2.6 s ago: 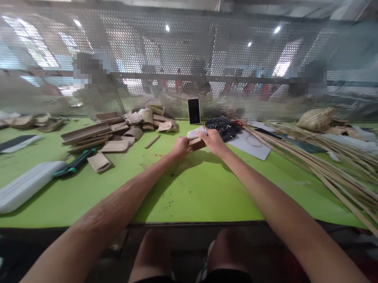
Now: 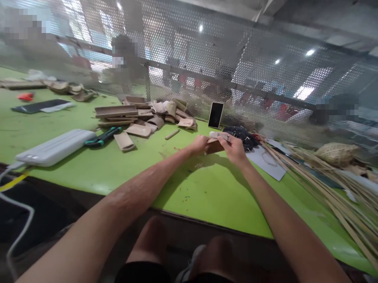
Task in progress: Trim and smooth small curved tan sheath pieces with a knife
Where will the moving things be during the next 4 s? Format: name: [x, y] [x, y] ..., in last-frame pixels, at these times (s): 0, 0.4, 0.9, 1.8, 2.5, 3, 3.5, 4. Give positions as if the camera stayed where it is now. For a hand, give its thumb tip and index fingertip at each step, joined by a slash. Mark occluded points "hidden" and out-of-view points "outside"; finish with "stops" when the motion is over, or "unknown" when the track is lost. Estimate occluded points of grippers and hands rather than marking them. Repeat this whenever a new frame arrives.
small knife: [225, 139] [230, 140] [230, 140] [229, 144] [225, 147] [224, 150] hidden hidden
right hand: [219, 137]/[214, 135] [222, 136]/[218, 141] [222, 136]/[219, 143] [223, 137]/[223, 147] [225, 141]/[223, 150] [224, 139]/[223, 152] [224, 134]/[221, 144] [223, 136]/[220, 143]

